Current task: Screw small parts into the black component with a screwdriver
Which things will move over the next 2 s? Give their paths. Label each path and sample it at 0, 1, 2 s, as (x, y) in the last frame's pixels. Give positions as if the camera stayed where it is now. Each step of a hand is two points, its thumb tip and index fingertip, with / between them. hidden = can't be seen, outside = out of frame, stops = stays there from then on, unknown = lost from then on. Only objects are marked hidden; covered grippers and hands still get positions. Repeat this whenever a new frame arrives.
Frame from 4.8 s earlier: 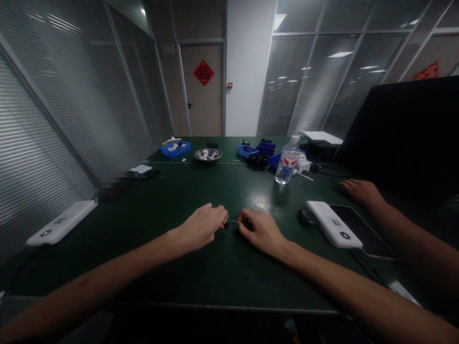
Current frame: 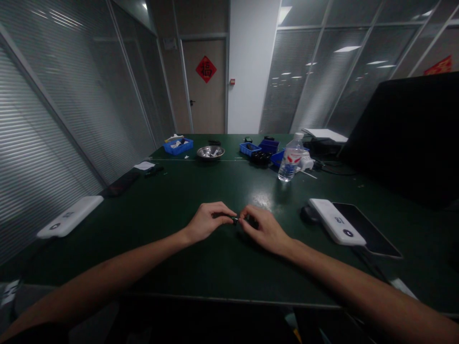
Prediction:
right hand: (242, 222)/(241, 223) (243, 219)/(242, 220) (251, 214)/(251, 214)

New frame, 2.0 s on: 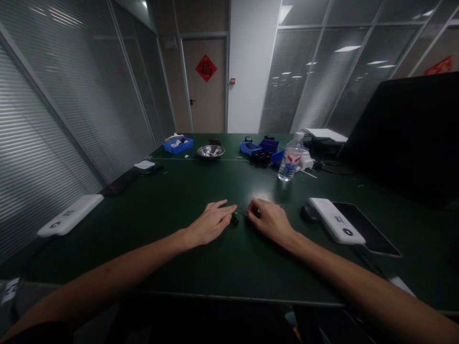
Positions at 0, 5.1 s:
left hand: (233, 216)/(240, 208) (152, 185)/(153, 182)

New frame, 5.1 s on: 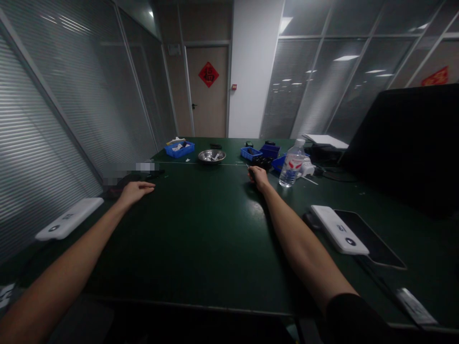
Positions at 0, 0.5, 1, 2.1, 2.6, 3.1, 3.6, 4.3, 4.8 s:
small screwdriver: hidden hidden (249, 169) (238, 235) (237, 234) (235, 235) (236, 230) (243, 223) (244, 220)
left hand: (153, 190)/(153, 187) (154, 191)/(154, 189) (157, 193)/(157, 190) (225, 237)/(228, 229) (226, 237)/(227, 232) (229, 241)/(231, 235) (228, 227)/(233, 227) (230, 225)/(232, 221) (227, 230)/(230, 225)

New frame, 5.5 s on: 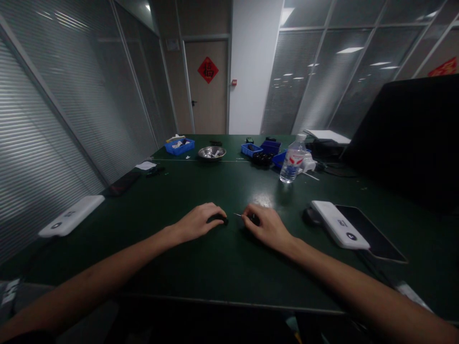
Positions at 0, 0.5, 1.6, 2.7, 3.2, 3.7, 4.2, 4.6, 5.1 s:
small black component: (222, 219) (151, 186) (151, 186) hidden hidden hidden (228, 219) stops
left hand: (221, 223)/(228, 219) (158, 189)/(160, 185) (152, 190)/(157, 188) (151, 188)/(152, 190) (150, 188)/(150, 189) (154, 185)/(154, 187) (228, 221)/(228, 221) (228, 223)/(230, 218) (231, 225)/(235, 219)

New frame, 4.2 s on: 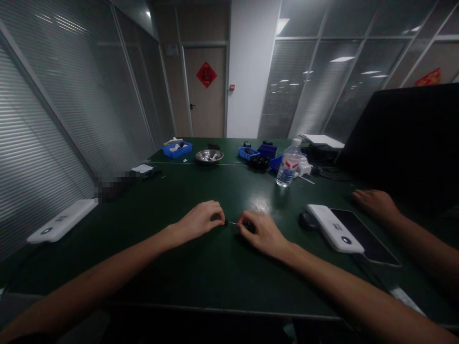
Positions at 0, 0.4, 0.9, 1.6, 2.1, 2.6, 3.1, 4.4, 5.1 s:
small black component: (224, 223) (224, 223) (227, 224) (231, 227) (230, 230) (231, 227) (229, 231) (153, 191) (153, 191)
small screwdriver: (239, 224) (239, 226) (238, 224) (238, 225) (237, 229) (240, 222) (249, 218) stops
left hand: (225, 225)/(224, 224) (225, 226)/(227, 222) (228, 229)/(232, 223) (230, 228)/(235, 224) (229, 235)/(235, 228) (230, 223)/(239, 222) (230, 235)/(236, 228) (153, 193)/(153, 189) (155, 192)/(158, 189)
right hand: (242, 226)/(240, 227) (241, 227)/(240, 228) (241, 228)/(240, 229) (240, 228)/(239, 230) (239, 232)/(238, 232) (242, 226)/(241, 226) (251, 220)/(252, 220) stops

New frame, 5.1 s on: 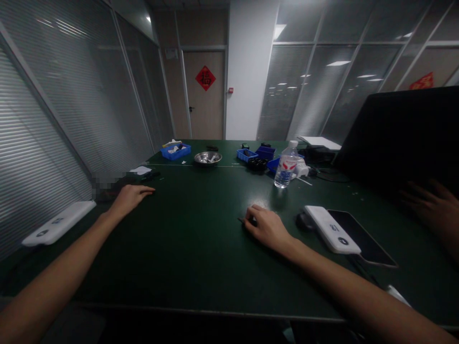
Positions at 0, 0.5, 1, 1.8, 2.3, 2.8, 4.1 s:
small black component: (151, 193) (153, 191) (154, 191) (154, 190) (155, 190) (223, 218) (227, 222)
left hand: (153, 194)/(155, 192) (156, 193)/(157, 193) (156, 193)/(156, 192) (153, 192)/(157, 192) (155, 192)/(157, 192) (218, 219)/(223, 219) (228, 226)/(232, 221)

